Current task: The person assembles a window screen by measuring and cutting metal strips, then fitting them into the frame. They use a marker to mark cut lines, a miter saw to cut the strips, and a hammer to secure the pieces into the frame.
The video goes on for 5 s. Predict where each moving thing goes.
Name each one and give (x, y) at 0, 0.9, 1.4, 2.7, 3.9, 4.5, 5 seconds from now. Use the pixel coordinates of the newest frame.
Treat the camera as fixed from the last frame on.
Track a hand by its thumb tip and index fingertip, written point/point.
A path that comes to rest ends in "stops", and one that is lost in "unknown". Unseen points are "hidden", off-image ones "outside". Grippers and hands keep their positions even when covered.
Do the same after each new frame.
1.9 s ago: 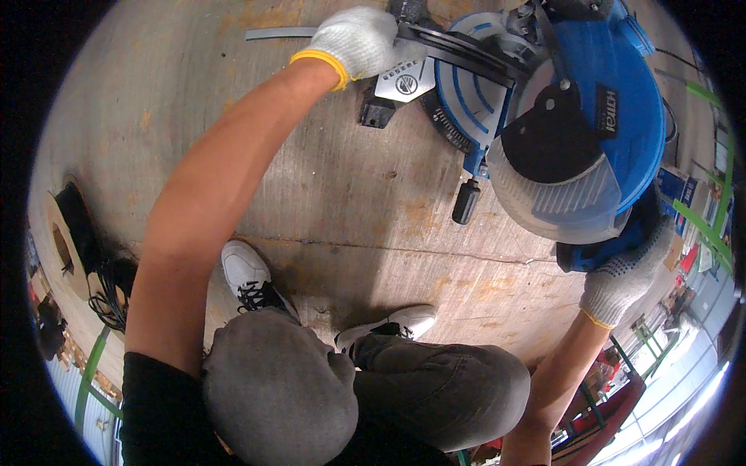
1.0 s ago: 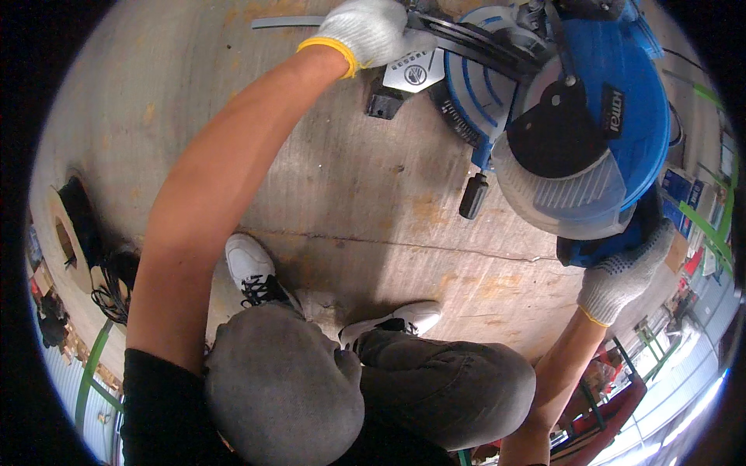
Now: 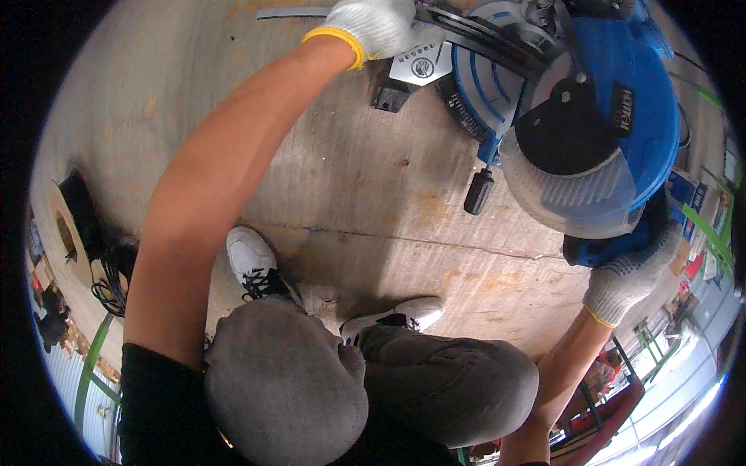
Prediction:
gray metal strip: (406, 22) (406, 22) (406, 20) (407, 20) hidden outside outside
right hand: (668, 227)/(659, 187) (641, 223)/(653, 194) (664, 225)/(664, 190) (651, 226)/(654, 188) unknown

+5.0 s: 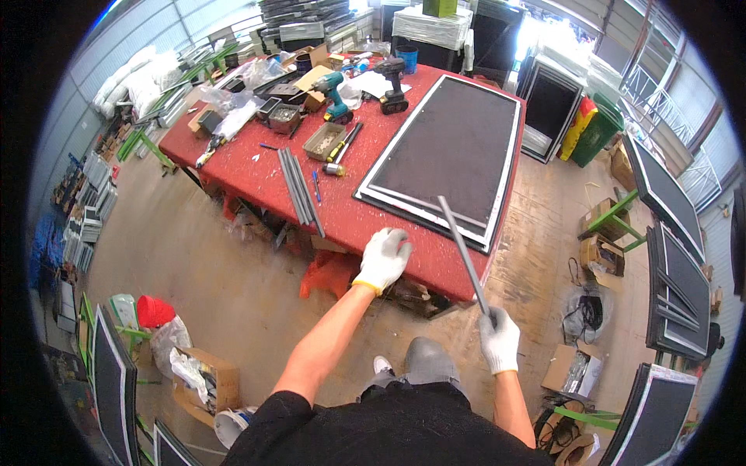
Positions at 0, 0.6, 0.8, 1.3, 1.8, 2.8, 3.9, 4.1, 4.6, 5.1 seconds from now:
gray metal strip: (466, 259) (498, 204) (492, 197) (456, 196) (412, 210) (423, 219) (424, 201) stops
gray metal strip: (427, 206) (421, 219) (426, 211) (405, 146) (404, 206) (393, 209) (412, 223) (449, 247) (540, 202) (558, 143)
left hand: (406, 246)/(403, 237) (428, 224)/(426, 216) (427, 216)/(424, 211) (409, 156)/(401, 150) (395, 213)/(397, 199) (381, 214)/(391, 197) (411, 232)/(404, 229) (444, 260)/(438, 254) (522, 227)/(517, 218) (549, 154)/(546, 150)
right hand: (484, 316)/(487, 311) (508, 249)/(509, 251) (509, 240)/(509, 239) (498, 229)/(496, 222) (456, 223)/(454, 217) (439, 224)/(438, 216) (452, 208)/(449, 201) (463, 214)/(457, 216) (546, 177)/(540, 183) (569, 134)/(566, 137)

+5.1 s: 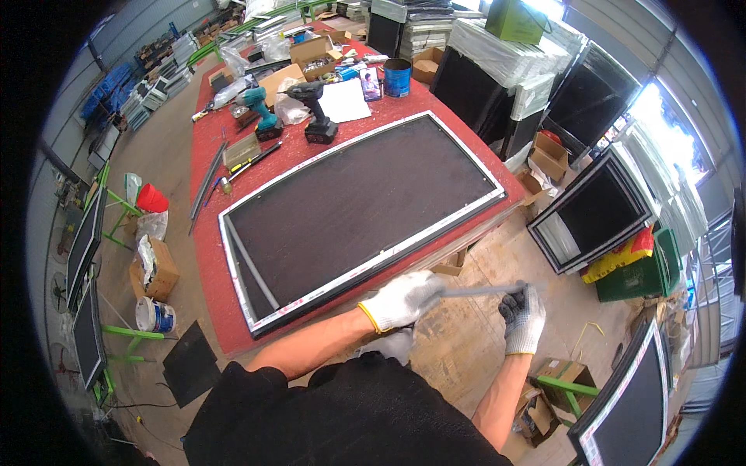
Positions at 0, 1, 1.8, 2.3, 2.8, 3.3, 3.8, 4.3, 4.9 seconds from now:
gray metal strip: (249, 263) (249, 263) (249, 263) (249, 263) (249, 263) (249, 267) (228, 287) (185, 392) (190, 452)
gray metal strip: (457, 292) (448, 157) (458, 148) (460, 149) (460, 149) (460, 149) (460, 149) hidden hidden
left hand: (435, 297)/(438, 288) (444, 174)/(436, 179) (468, 185)/(456, 189) (468, 175)/(462, 185) (405, 227)/(395, 232) (260, 293)/(258, 298) (259, 318)/(254, 326) (230, 425)/(227, 425) (194, 447)/(204, 449)
right hand: (527, 283)/(518, 284) (526, 171)/(523, 177) (507, 186)/(505, 191) (479, 164)/(476, 166) (492, 171)/(489, 173) (463, 202)/(459, 202) (306, 280)/(304, 276) (162, 353)/(168, 357) (160, 412)/(170, 418)

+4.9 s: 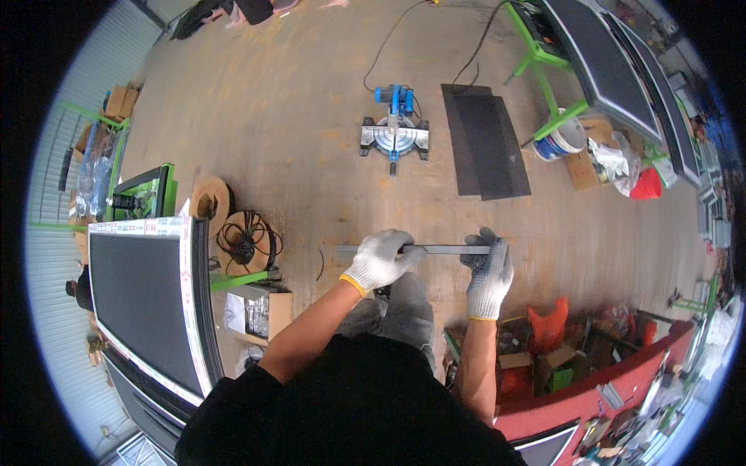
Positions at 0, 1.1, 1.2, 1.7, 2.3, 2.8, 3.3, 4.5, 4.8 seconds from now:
gray metal strip: (416, 249) (355, 134) (357, 133) (363, 133) (363, 132) (363, 133) (363, 133) (376, 111) (476, 156)
left hand: (420, 252)/(407, 250) (362, 138)/(351, 141) (364, 137)/(354, 139) (372, 136)/(361, 136) (371, 136)/(360, 137) (370, 136)/(362, 137) (371, 136)/(361, 137) (366, 125)/(366, 127) (456, 160)/(459, 161)
right hand: (504, 240)/(481, 231) (432, 109)/(438, 102) (429, 127)/(432, 120) (422, 137)/(426, 135) (426, 128)/(429, 128) (426, 132)/(428, 131) (426, 138)/(432, 136) (375, 173)/(389, 167) (443, 216)/(452, 207)

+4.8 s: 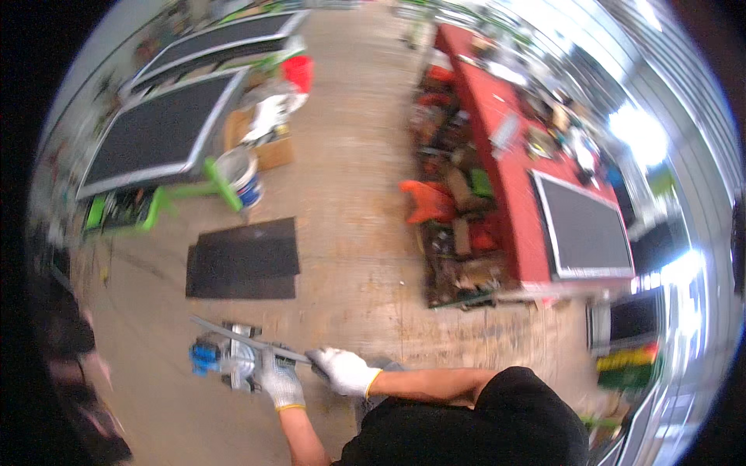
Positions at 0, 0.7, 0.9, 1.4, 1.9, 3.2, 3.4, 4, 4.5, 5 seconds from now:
gray metal strip: (259, 345) (545, 224) (541, 219) (540, 220) (535, 224) (540, 227) (540, 227) (535, 223) stops
left hand: (263, 347)/(264, 340) (415, 304)/(407, 303) (443, 288)/(431, 287) (501, 242)/(492, 239) (537, 209)/(512, 193) (540, 269)/(551, 263) (539, 272)/(548, 264) (541, 270)/(544, 266) (533, 223)/(536, 215) (543, 263)/(543, 261)
right hand: (320, 368)/(310, 356) (550, 251)/(549, 251) (546, 250)/(544, 251) (541, 245)/(542, 246) (539, 268)/(549, 260) (544, 278)/(552, 272) (545, 277)/(553, 270) (544, 278)/(550, 270) (542, 279)/(549, 269) (543, 165)/(541, 162)

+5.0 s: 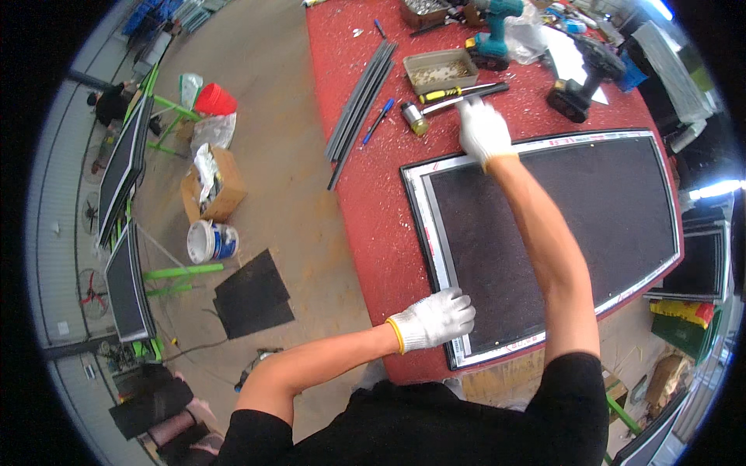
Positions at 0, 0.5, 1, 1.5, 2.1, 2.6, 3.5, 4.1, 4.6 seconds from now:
small mallet with black grip: (455, 101) (432, 140) (494, 399) (455, 373) (456, 359) (438, 311) (423, 221) (434, 329) (438, 345)
left hand: (459, 326)/(462, 321) (457, 326)/(462, 322) (451, 318)/(458, 318) (451, 318)/(456, 316) (432, 247)/(441, 243) (420, 196)/(429, 195) (417, 186)/(427, 167) (431, 251)/(444, 256) (430, 262)/(439, 264)
right hand: (465, 115)/(463, 107) (465, 153)/(475, 151) (473, 397)/(463, 404) (438, 376)/(434, 374) (436, 362)/(431, 365) (422, 319)/(417, 330) (414, 242)/(414, 262) (414, 331)/(409, 339) (415, 346)/(410, 344)

